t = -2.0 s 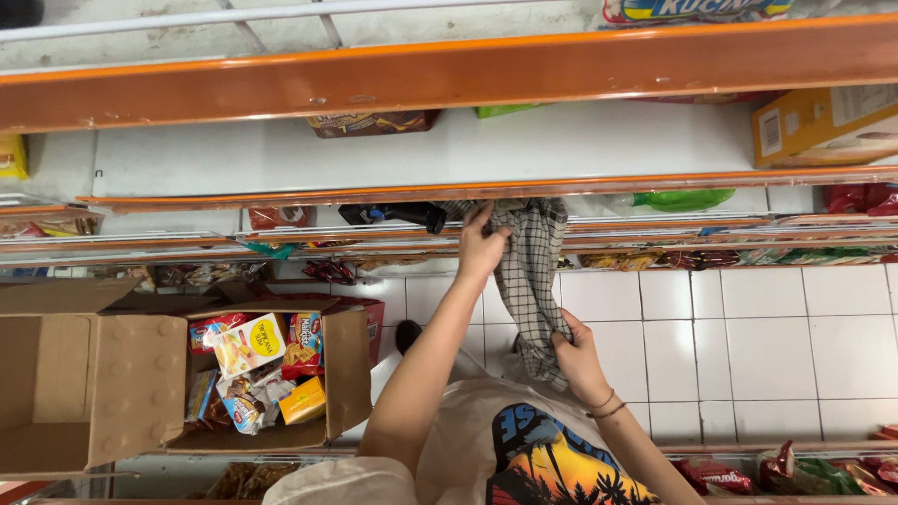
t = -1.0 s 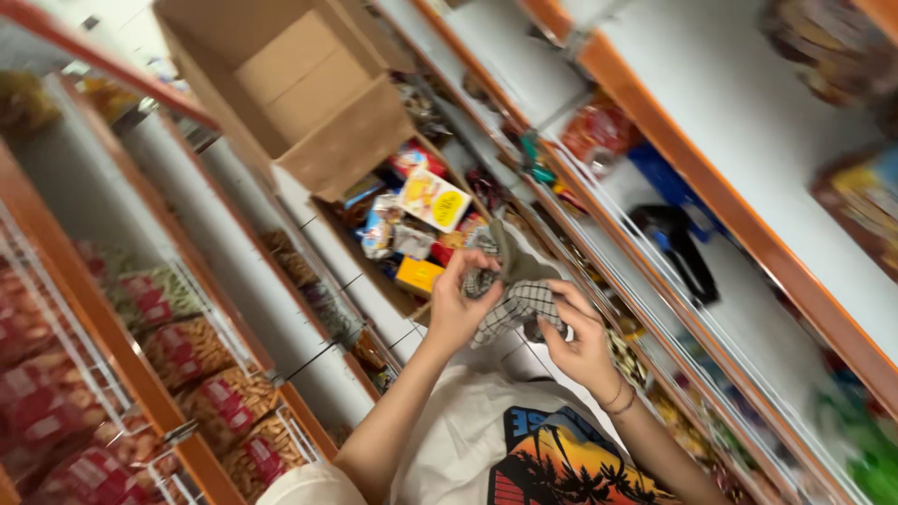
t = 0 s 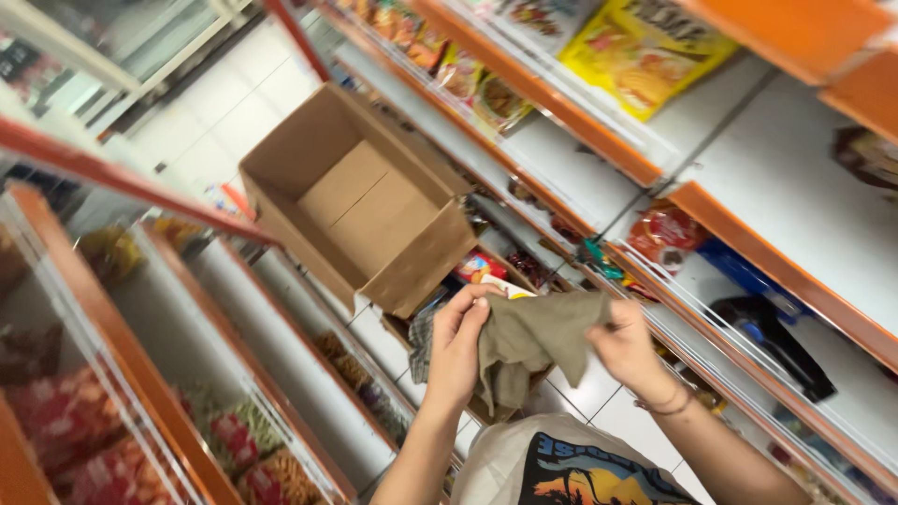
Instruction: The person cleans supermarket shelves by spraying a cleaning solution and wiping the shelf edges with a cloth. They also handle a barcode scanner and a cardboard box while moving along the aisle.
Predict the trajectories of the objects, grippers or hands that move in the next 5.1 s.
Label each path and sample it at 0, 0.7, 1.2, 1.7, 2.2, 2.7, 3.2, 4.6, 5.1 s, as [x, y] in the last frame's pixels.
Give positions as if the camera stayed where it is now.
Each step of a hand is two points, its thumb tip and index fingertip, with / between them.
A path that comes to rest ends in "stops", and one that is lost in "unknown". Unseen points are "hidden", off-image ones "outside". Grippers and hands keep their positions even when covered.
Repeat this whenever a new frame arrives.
olive-green cloth: [533, 341] outside outside outside outside hidden hidden hidden hidden
left hand: [484, 303]/[502, 300] outside outside outside outside unknown
right hand: [575, 327]/[562, 303] outside outside outside outside unknown

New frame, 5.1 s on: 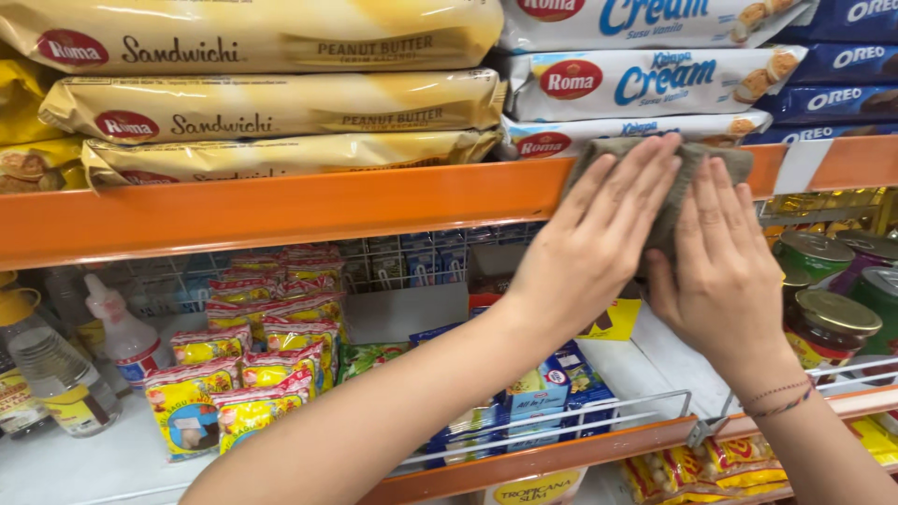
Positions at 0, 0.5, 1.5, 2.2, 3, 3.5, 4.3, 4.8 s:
olive-green cloth: [665, 185] [668, 190] outside outside outside outside outside outside
left hand: [632, 234]/[662, 154] [630, 237]/[664, 164] outside outside outside outside outside outside
right hand: [655, 249]/[687, 178] [644, 261]/[686, 186] outside outside outside outside outside outside

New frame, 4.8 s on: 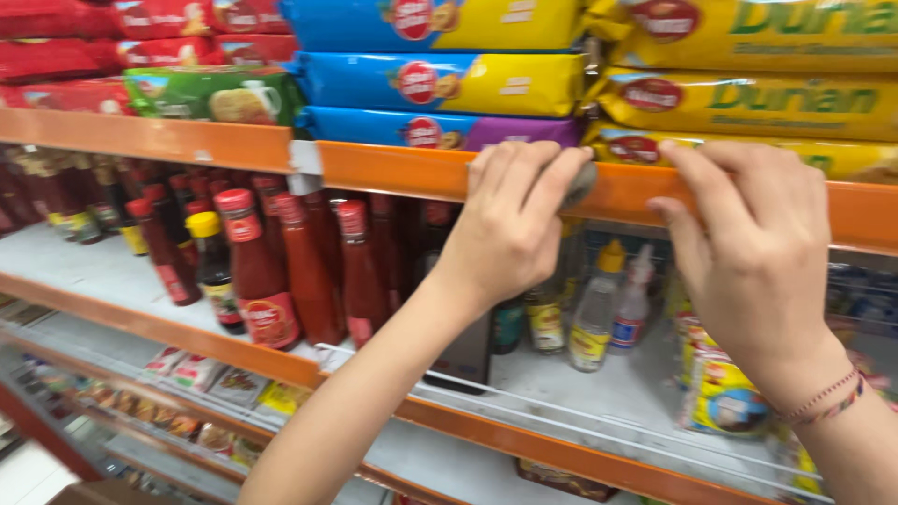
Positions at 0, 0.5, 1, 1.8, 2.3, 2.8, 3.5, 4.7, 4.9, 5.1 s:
olive-green cloth: [577, 185] outside outside outside outside outside outside outside outside outside
left hand: [548, 211]/[581, 149] outside outside outside outside outside outside outside outside outside
right hand: [663, 208]/[672, 153] outside outside outside outside outside outside outside outside outside

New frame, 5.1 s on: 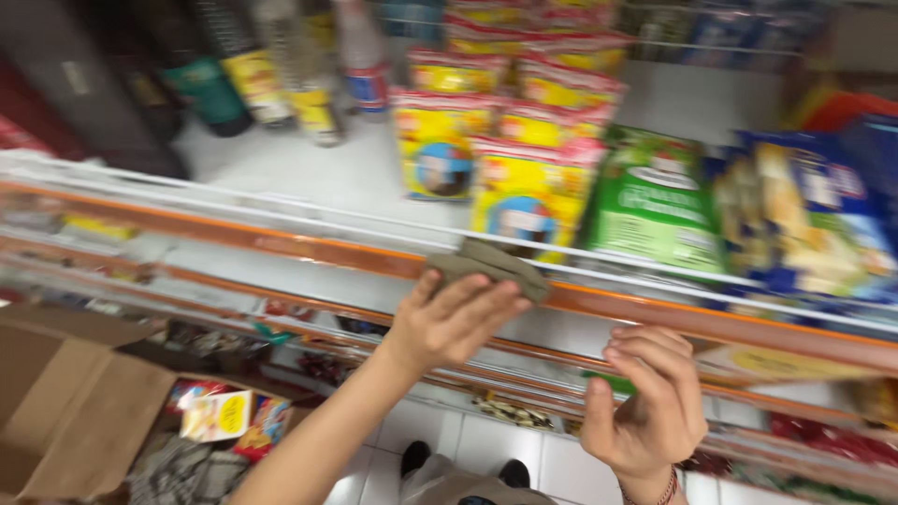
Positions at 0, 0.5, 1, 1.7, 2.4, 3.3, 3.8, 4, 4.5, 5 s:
olive-green cloth: [487, 272] [62, 201] [115, 190] [24, 171] [491, 254] outside [732, 311] [585, 286] [557, 353] [775, 409]
left hand: [499, 308]/[523, 292] [105, 216]/[31, 194] [151, 213]/[109, 183] [85, 204]/[26, 165] [490, 309]/[527, 276] outside [727, 358]/[785, 347] [584, 331]/[624, 314] [551, 379]/[583, 369] [754, 429]/[806, 418]
right hand: [599, 367]/[616, 349] [315, 306]/[302, 292] [291, 251]/[280, 198] [292, 235]/[279, 196] [529, 332]/[547, 320] outside outside [857, 464]/[881, 448] [812, 476]/[828, 459] outside/[868, 504]

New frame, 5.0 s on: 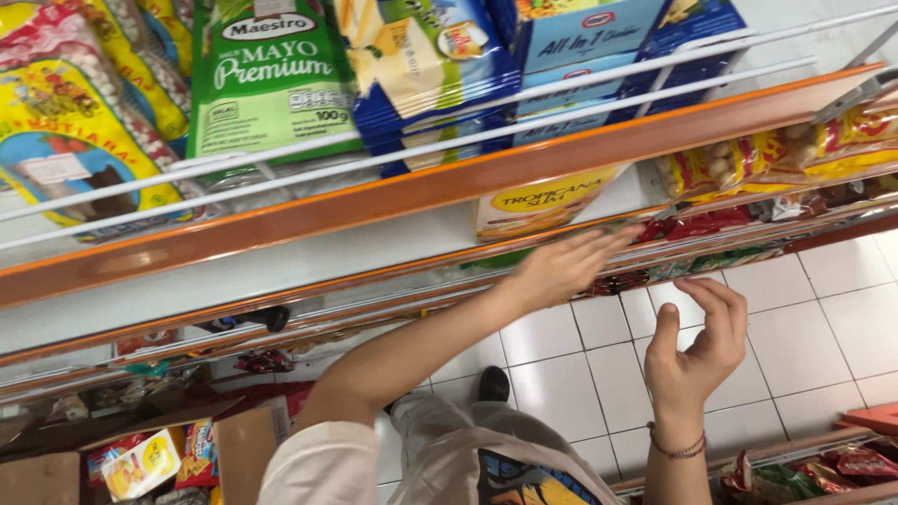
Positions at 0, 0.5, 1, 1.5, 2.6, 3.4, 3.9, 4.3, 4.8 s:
olive-green cloth: [606, 229] [520, 249] [226, 314] outside outside outside [169, 333] [363, 285] [567, 240]
left hand: [596, 255]/[630, 226] [508, 271]/[545, 250] [245, 329]/[264, 309] [40, 372]/[2, 358] outside [3, 394]/outside [225, 351]/[213, 312] [402, 313]/[402, 269] [596, 266]/[608, 224]
right hand: [671, 305]/[677, 287] [582, 292]/[582, 272] [335, 320]/[323, 306] [170, 356]/[151, 346] [180, 385]/[146, 356] [171, 378]/[139, 352] [250, 366]/[230, 342] [429, 344]/[428, 319] [590, 344]/[596, 320]

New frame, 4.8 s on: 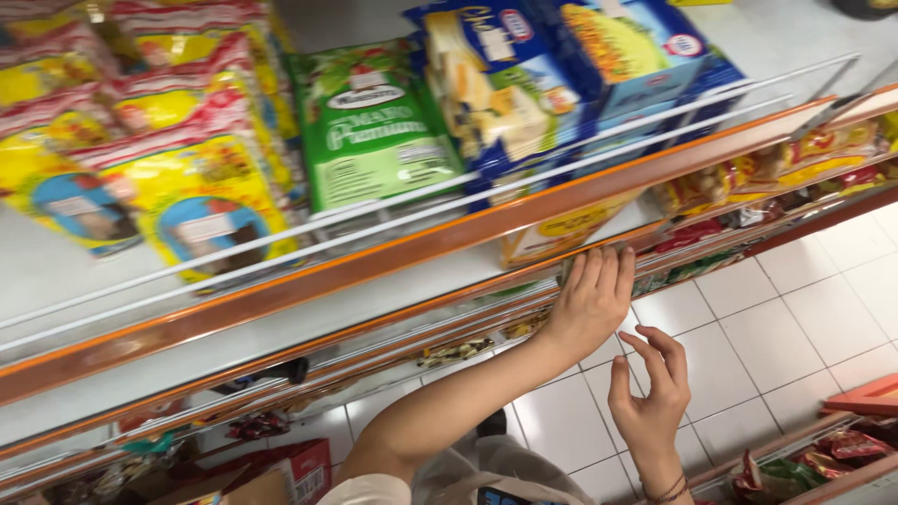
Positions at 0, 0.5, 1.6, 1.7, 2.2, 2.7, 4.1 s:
olive-green cloth: [592, 264] [665, 244] outside outside outside outside outside
left hand: [616, 285]/[623, 246] [685, 272]/[701, 243] outside outside outside outside outside
right hand: [621, 358]/[624, 335] [682, 347]/[705, 321] outside/[255, 503] outside outside outside outside/[169, 456]

